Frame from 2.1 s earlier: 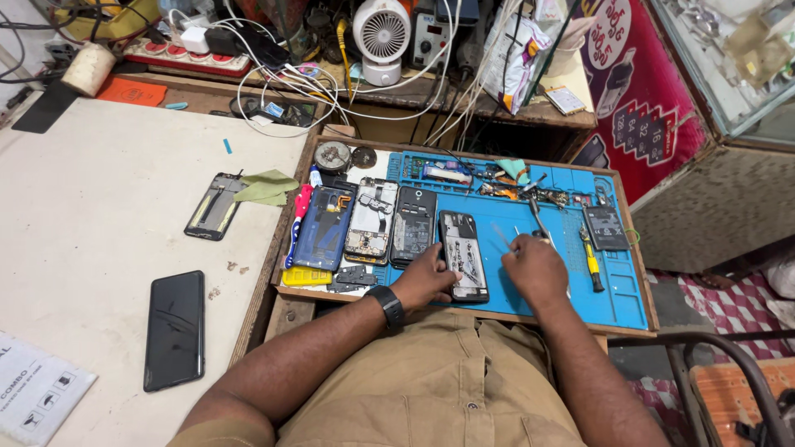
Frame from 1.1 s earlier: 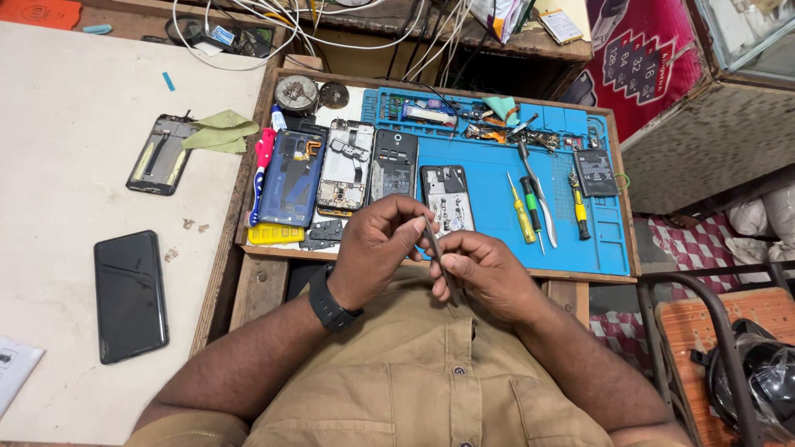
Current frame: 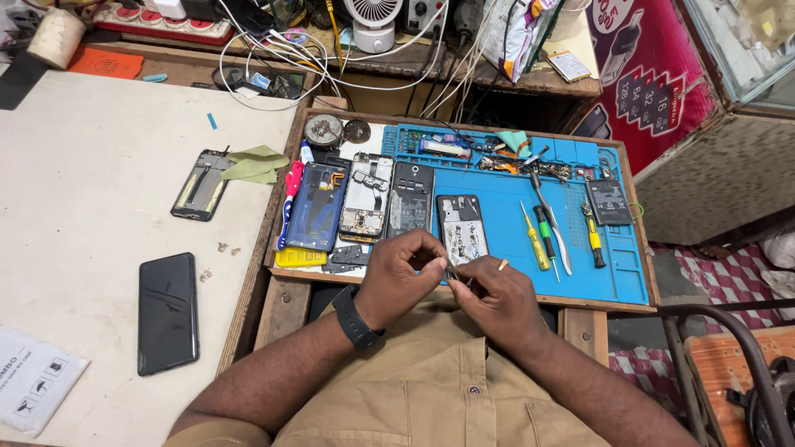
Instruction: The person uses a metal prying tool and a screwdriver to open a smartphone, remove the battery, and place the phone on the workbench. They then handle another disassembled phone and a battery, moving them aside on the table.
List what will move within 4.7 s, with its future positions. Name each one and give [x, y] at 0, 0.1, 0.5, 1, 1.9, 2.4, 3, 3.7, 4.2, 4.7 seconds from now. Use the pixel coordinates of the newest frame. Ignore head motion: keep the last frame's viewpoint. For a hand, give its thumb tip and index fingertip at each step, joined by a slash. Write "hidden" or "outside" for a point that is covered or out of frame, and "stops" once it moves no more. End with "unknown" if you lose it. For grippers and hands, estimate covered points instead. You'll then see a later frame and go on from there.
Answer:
metal tweezers: [452, 272] [452, 272] [450, 269] [451, 268] [471, 287] [517, 243] [512, 269] [512, 277] [524, 260] [542, 280]
phone midframe with grey metal plate: [462, 230] [462, 230] [462, 230] [462, 230] [462, 230] [462, 230] [480, 234] [472, 231] [466, 231] [478, 229]
left hand: [443, 261]/[439, 259] [444, 261]/[440, 260] [441, 254]/[436, 256] [417, 227]/[420, 232] [416, 221]/[421, 229] [459, 281]/[457, 267] [461, 298]/[458, 269] [455, 273]/[456, 252] [444, 262]/[441, 246] [439, 268]/[443, 236]
right hand: [453, 286]/[457, 271] [454, 286]/[459, 272] [452, 288]/[459, 278] [454, 287]/[461, 276] [472, 268]/[474, 261] [517, 253]/[521, 236] [498, 256]/[494, 248] [495, 257]/[490, 251] [523, 264]/[511, 238] [520, 254]/[500, 242]

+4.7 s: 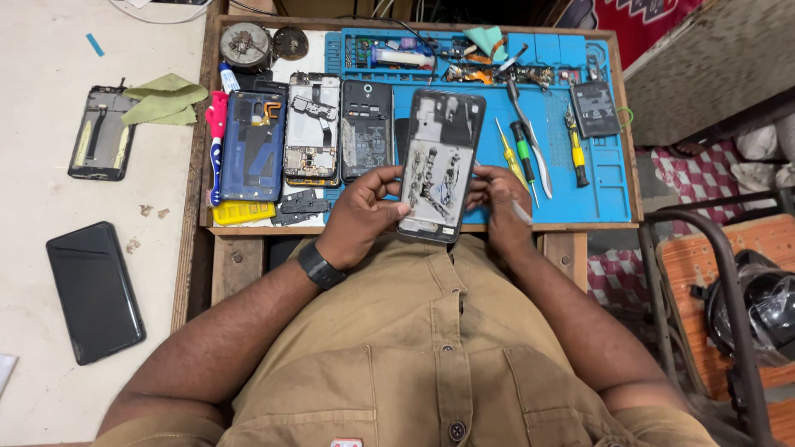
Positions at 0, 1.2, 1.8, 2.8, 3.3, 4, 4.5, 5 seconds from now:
metal tweezers: [517, 209] [467, 214] [473, 210] [477, 216] [454, 225] [429, 277] stops
phone midframe with grey metal plate: [439, 166] [364, 179] [390, 197] [400, 198] [410, 204] [386, 186] [372, 180] [361, 172]
left hand: [405, 206]/[408, 170] [310, 170]/[411, 159] [337, 195]/[427, 188] [343, 192]/[429, 194] [363, 206]/[428, 209] [335, 181]/[424, 173] [326, 177]/[411, 163] [321, 182]/[399, 153]
right hand: [493, 182]/[472, 169] [477, 232]/[461, 199] [467, 213]/[467, 193] [461, 213]/[460, 198] [438, 222]/[440, 200] [411, 282]/[403, 265] stops

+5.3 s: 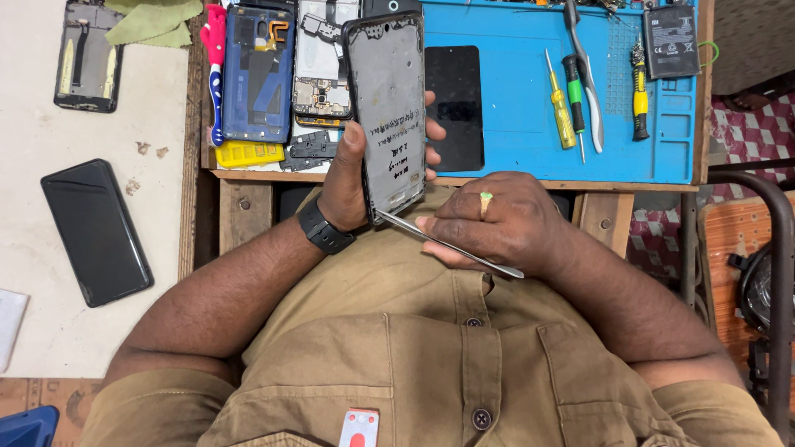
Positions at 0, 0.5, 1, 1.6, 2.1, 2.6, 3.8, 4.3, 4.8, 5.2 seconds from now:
metal tweezers: [448, 243] [451, 245] [453, 245] [463, 248] [467, 250] [453, 260] [476, 245] [470, 210] [491, 168] [499, 163]
phone midframe with grey metal plate: [388, 118] [403, 120] [405, 124] [388, 115] [393, 125] [396, 126] [397, 126] [389, 105] [393, 89] [402, 76]
left hand: [343, 129]/[424, 94] [364, 131]/[430, 101] [362, 126]/[436, 107] [333, 108]/[436, 103] [316, 112]/[443, 110] [334, 128]/[437, 103] [323, 110]/[447, 116] [401, 117]/[373, 71] [397, 131]/[399, 105] [414, 152]/[419, 140]
right hand: [426, 244]/[423, 225] [425, 246]/[426, 229] [418, 238]/[432, 231] [428, 242]/[438, 237] [433, 253]/[434, 231] [423, 257]/[419, 240] [444, 247]/[441, 232] [419, 199]/[419, 168] [448, 157]/[435, 154] [460, 148]/[443, 144]

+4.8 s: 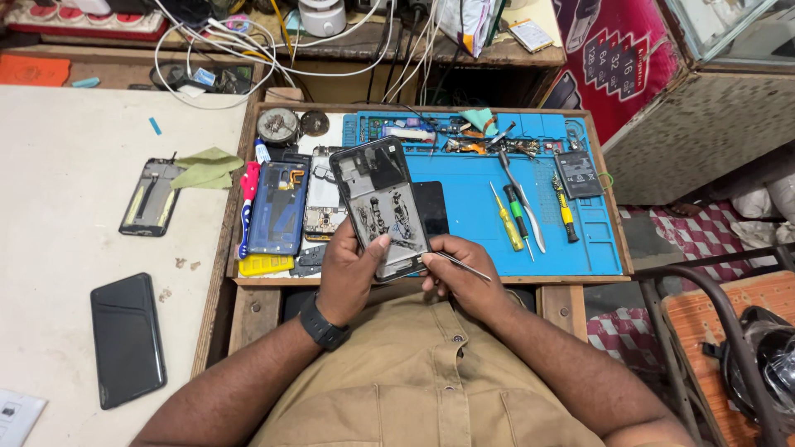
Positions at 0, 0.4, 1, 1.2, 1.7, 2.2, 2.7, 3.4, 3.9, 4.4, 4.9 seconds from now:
metal tweezers: [463, 266] [474, 265] [462, 265] [461, 266] [462, 267] [459, 270] [453, 270] [457, 264] [411, 278] [461, 218] [454, 211]
phone midframe with grey metal plate: [381, 209] [388, 200] [384, 200] [391, 201] [387, 198] [383, 199] [389, 197] [395, 195] [380, 214] [347, 198] [353, 195]
left hand: [385, 239]/[386, 220] [399, 255]/[403, 245] [407, 262]/[411, 251] [408, 265]/[411, 257] [410, 270]/[415, 249] [409, 265]/[411, 245] [404, 252]/[407, 242] [396, 241]/[393, 215] [401, 241]/[378, 193] [334, 212]/[367, 195] [331, 208]/[374, 194]
right hand: [427, 258]/[418, 257] [436, 251]/[423, 248] [436, 248]/[424, 245] [436, 249]/[426, 245] [436, 249]/[426, 245] [435, 252]/[424, 247] [435, 253]/[426, 246] [439, 247]/[431, 245] [410, 284]/[417, 259] [459, 222]/[455, 209] [428, 235]/[434, 214]

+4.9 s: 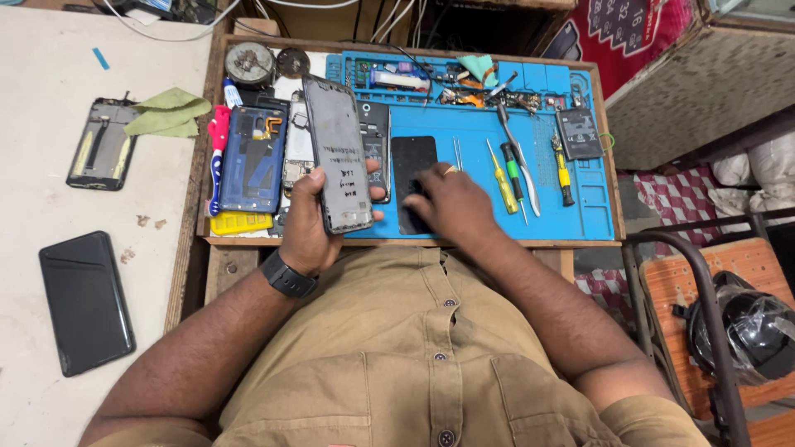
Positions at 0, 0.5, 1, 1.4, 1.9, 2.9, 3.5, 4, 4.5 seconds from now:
phone midframe with grey metal plate: [338, 154] [345, 157] [351, 161] [375, 174] [368, 176] [363, 188] [363, 200] hidden hidden
black phone display panel: [415, 180] [415, 169] [430, 154] [417, 152] [347, 180] [351, 199] [365, 205] [356, 190] [329, 201]
left hand: [313, 169]/[360, 154] [318, 173]/[367, 158] [322, 179]/[375, 165] [377, 206]/[383, 165] [386, 212]/[378, 163] [379, 220]/[387, 181] [372, 228]/[400, 187] [369, 208]/[374, 197] [299, 158]/[325, 147]
right hand: [417, 199]/[424, 177] [416, 212]/[425, 174] [457, 176]/[460, 149] [455, 173]/[458, 151] [394, 214]/[394, 176] [388, 281]/[376, 201] [390, 283]/[378, 217] [408, 220]/[401, 221] [404, 229]/[403, 237]

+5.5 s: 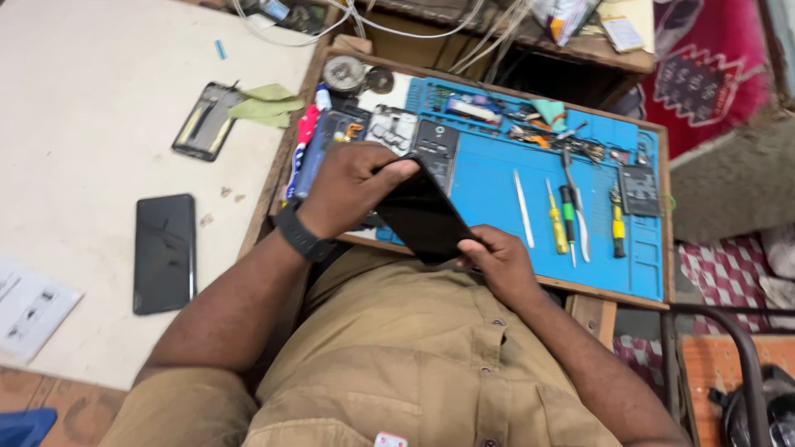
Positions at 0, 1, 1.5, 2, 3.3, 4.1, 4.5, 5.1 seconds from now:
black phone display panel: [420, 210] [371, 127] [211, 97] [212, 107] [227, 105] [211, 129] [211, 129] hidden
black phone with exposed back and round camera: [435, 151] [435, 151] [435, 151] [435, 151] [445, 159] [420, 163] [215, 79] [200, 91]
left hand: [413, 166]/[392, 175] [405, 157]/[390, 125] [179, 94]/[174, 75] [180, 115]/[158, 111] [210, 126]/[173, 128] [432, 197]/[432, 170] [210, 103]/[201, 70] [216, 118]/[154, 81]
right hand: [463, 243]/[458, 246] [470, 238]/[461, 239] [462, 242]/[454, 244] [458, 244]/[451, 246] [424, 206]/[458, 155] [417, 230]/[460, 157] [431, 229]/[457, 164] [438, 234]/[446, 179]

